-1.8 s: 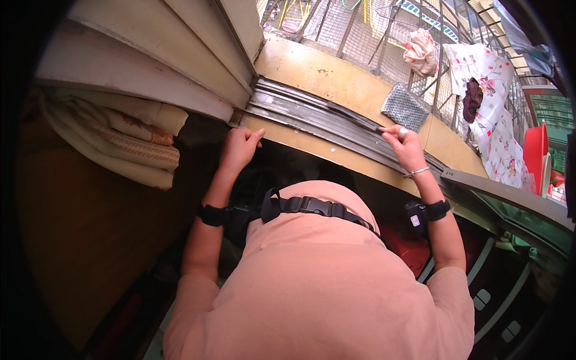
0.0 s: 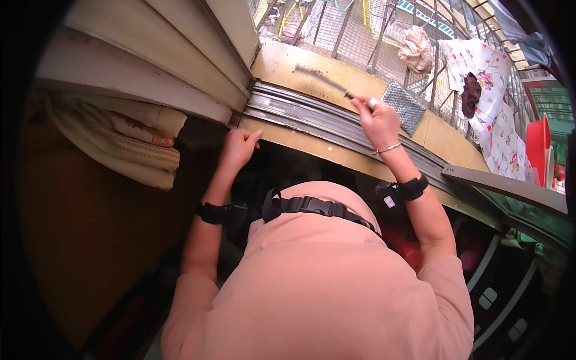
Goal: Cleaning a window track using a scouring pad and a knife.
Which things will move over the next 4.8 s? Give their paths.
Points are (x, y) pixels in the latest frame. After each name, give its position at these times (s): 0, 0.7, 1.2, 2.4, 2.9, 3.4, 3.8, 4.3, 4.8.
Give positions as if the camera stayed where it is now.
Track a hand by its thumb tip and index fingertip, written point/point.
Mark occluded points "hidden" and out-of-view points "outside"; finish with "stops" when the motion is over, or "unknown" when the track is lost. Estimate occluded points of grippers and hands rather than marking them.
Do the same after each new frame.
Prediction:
thin black crevice brush: (331, 83) (300, 94) (315, 69) (347, 107) (349, 106) (354, 114) (334, 98) (293, 71) (282, 81)
left hand: (261, 131)/(254, 144) (262, 130)/(255, 143) (260, 131)/(253, 144) (260, 130)/(253, 143) (261, 131)/(254, 144) (263, 123)/(255, 137) (266, 117)/(258, 131) (266, 116)/(258, 131) (263, 122)/(256, 136)
right hand: (349, 103)/(348, 101) (326, 105)/(325, 103) (346, 97)/(337, 88) (372, 114)/(372, 112) (374, 114)/(372, 112) (379, 121)/(377, 121) (360, 99)/(360, 103) (326, 76)/(325, 77) (308, 78)/(308, 80)

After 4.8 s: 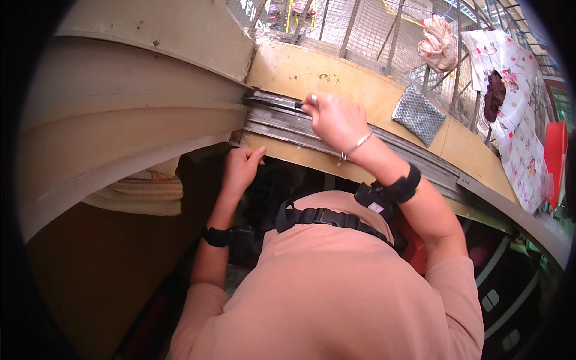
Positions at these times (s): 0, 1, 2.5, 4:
thin black crevice brush: (279, 103) (272, 156) (402, 218) (402, 218)
silver mesh scouring pad: (419, 115) (419, 115) (407, 107) (283, 131)
left hand: (263, 147)/(257, 161) (262, 153)/(257, 165) (263, 152)/(258, 163) (263, 160)/(259, 171)
right hand: (307, 105)/(308, 105) (303, 124)/(308, 124) (411, 127)/(415, 115) (286, 144)/(270, 136)

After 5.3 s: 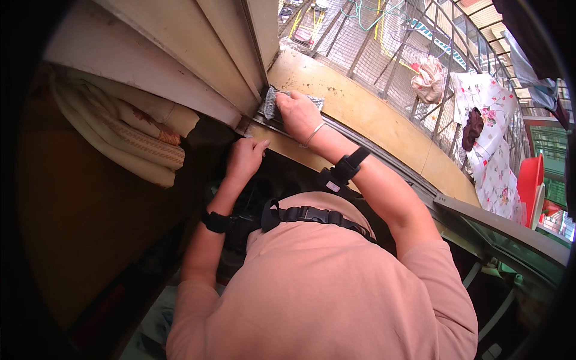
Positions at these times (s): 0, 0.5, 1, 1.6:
silver mesh scouring pad: (283, 103) (286, 106) (311, 124) (293, 129)
right hand: (287, 108)/(285, 106) (301, 112)/(295, 105) (324, 129)/(315, 118) (305, 131)/(299, 124)

